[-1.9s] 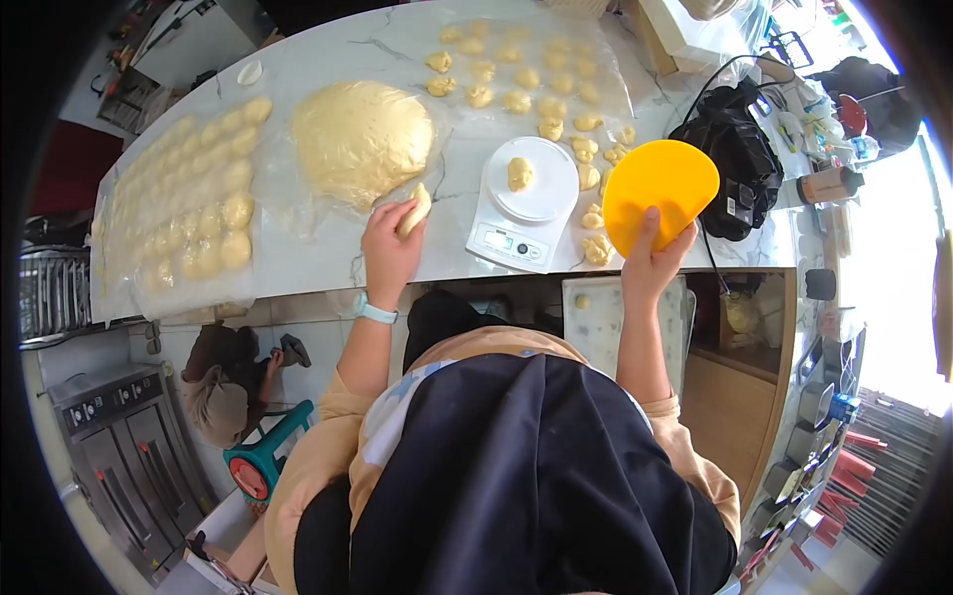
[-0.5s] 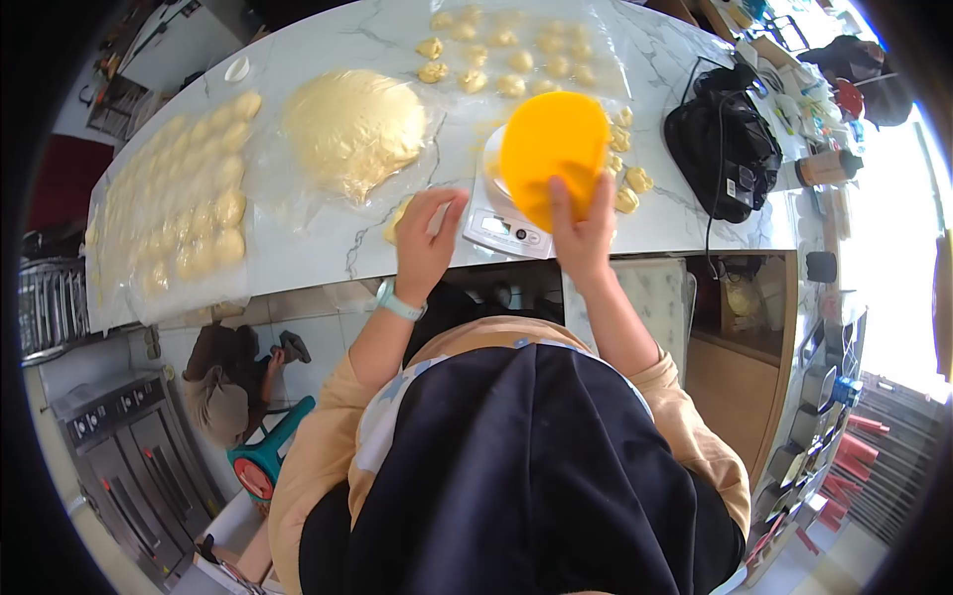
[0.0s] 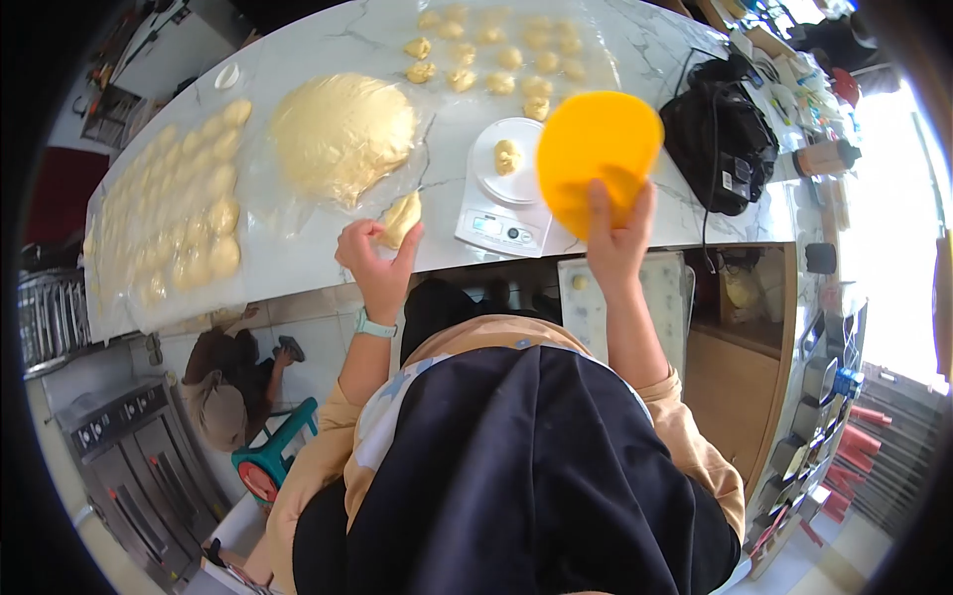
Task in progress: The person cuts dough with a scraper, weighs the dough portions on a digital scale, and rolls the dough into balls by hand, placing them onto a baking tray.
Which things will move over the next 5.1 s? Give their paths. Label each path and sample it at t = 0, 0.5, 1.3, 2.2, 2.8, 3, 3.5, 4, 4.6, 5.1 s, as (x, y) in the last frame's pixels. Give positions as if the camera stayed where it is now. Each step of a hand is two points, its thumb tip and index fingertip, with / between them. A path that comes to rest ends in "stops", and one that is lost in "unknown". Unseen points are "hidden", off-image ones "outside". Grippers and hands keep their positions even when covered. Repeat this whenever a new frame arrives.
yellow plastic dough scraper: (597, 161) (345, 230) (654, 181) (439, 425) (582, 416) (596, 415) (615, 412) (452, 208) (591, 177) (672, 203)
left hand: (409, 229)/(392, 226) (394, 255)/(382, 249) (494, 164)/(500, 148) (483, 154)/(490, 141) (512, 164)/(531, 145) (511, 174)/(531, 150) (480, 173)/(475, 164) (437, 253)/(433, 247) (481, 158)/(479, 142) (433, 254)/(429, 246)
right hand: (595, 185)/(612, 172) (375, 237)/(367, 218) (645, 202)/(663, 194) (461, 448)/(458, 431) (614, 430)/(612, 424) (582, 438)/(582, 433) (610, 394)/(609, 386) (475, 233)/(482, 208) (588, 202)/(611, 189) (666, 226)/(687, 220)

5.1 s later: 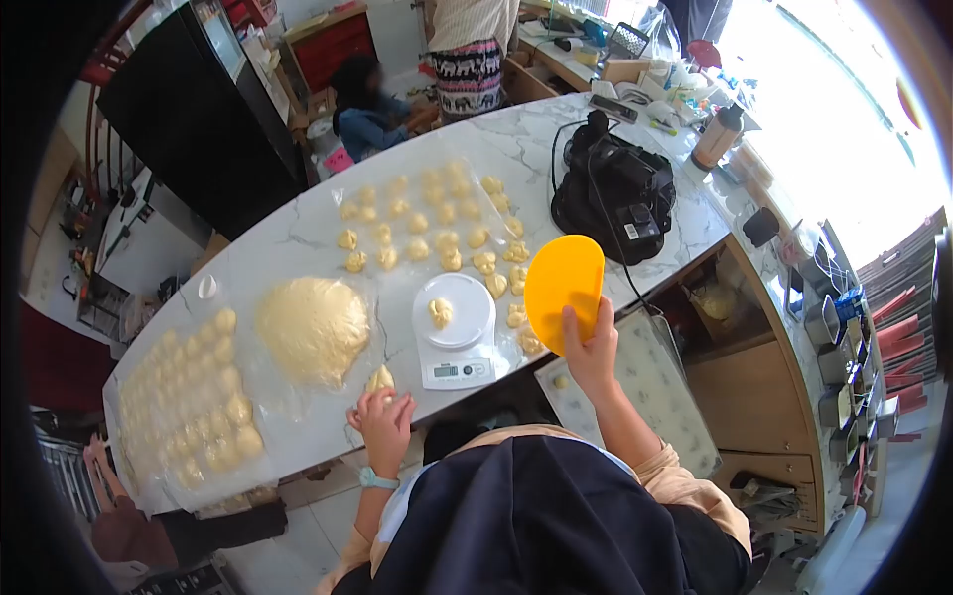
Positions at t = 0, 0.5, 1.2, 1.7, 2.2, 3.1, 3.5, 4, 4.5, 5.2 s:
yellow plastic dough scraper: (564, 292) (560, 287) (626, 297) (670, 309) (399, 356) (550, 264) (582, 253) (532, 246) (497, 266) (539, 276)
small lumpy dough portion: (441, 311) (441, 311) (443, 315) (506, 318) (564, 320) stops
left hand: (410, 407)/(405, 402) (379, 417)/(348, 398) (442, 316)/(444, 300) (565, 328)/(584, 311) (394, 406)/(367, 390) (404, 354)/(396, 337) (386, 395)/(371, 382) (403, 399)/(382, 382) (454, 320)/(435, 303) (459, 327)/(450, 314)
right hand: (566, 313)/(584, 297) (566, 305)/(582, 292) (624, 314)/(640, 304) (667, 326)/(682, 319) (421, 366)/(416, 343) (550, 285)/(566, 268) (581, 270)/(597, 258) (532, 266)/(549, 250) (501, 287)/(519, 266) (540, 296)/(557, 276)

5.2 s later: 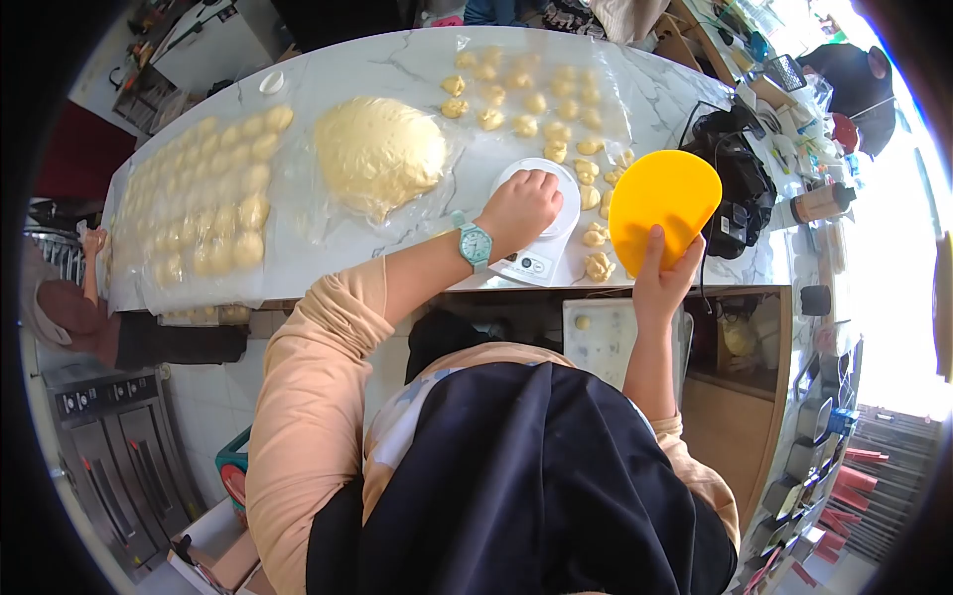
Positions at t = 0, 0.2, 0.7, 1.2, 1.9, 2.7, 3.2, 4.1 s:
yellow plastic dough scraper: (663, 210) (671, 219) (675, 225) (679, 224) (714, 227) (692, 217) stops
left hand: (543, 217)/(543, 200) (545, 215)/(546, 200) (543, 213)/(543, 201) (546, 203)/(540, 183) (375, 239)/(366, 231) (389, 232)/(372, 234) (372, 241)/(364, 237) (383, 232)/(375, 230)
right hand: (658, 228)/(676, 220) (666, 237)/(683, 230) (672, 243)/(689, 234) (676, 241)/(691, 235) (714, 236)/(726, 235) (693, 221)/(700, 222) stops

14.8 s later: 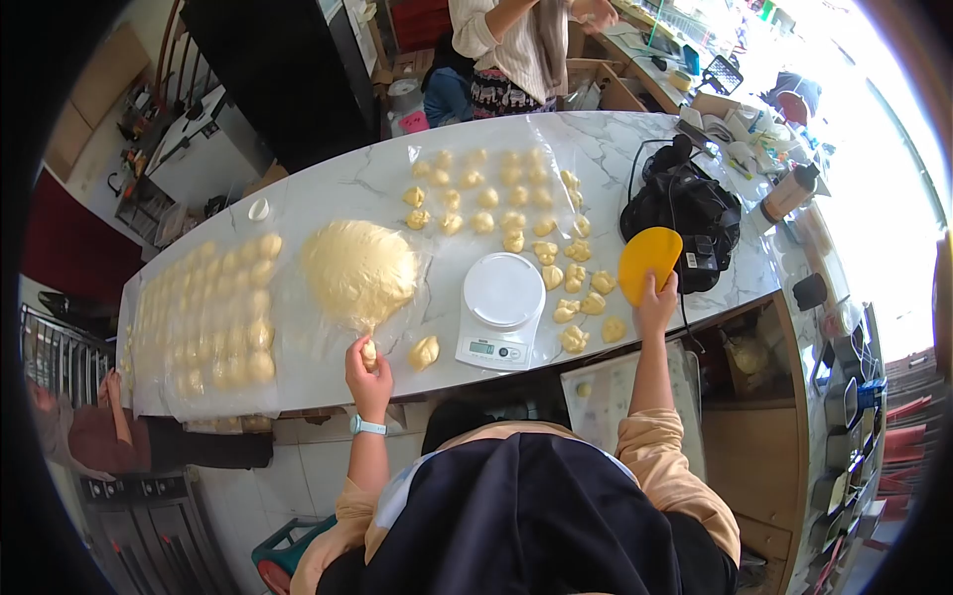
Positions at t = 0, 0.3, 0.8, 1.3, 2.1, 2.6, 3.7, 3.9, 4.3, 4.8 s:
yellow plastic dough scraper: (649, 265) (649, 265) (662, 265) (452, 322) (388, 352) (707, 217) (797, 229) (788, 217) (783, 282) (717, 316)
small dough portion: (368, 351) (369, 354) (368, 361) (433, 383) (366, 385) (494, 290) (506, 300) stops
left hand: (377, 355)/(367, 338) (377, 356)/(368, 343) (376, 361)/(366, 354) (437, 384)/(434, 371) (360, 376)/(358, 373) (504, 306)/(494, 275) (387, 371)/(383, 366) (401, 357)/(399, 345) (435, 369)/(420, 349) (516, 319)/(504, 291)
right hand: (653, 271)/(658, 268) (653, 271)/(657, 270) (663, 274)/(668, 272) (471, 340)/(474, 314) (410, 374)/(410, 349) (724, 250)/(761, 215) (799, 251)/(796, 237) (796, 241)/(792, 226) (786, 306)/(784, 297) (718, 340)/(719, 325)

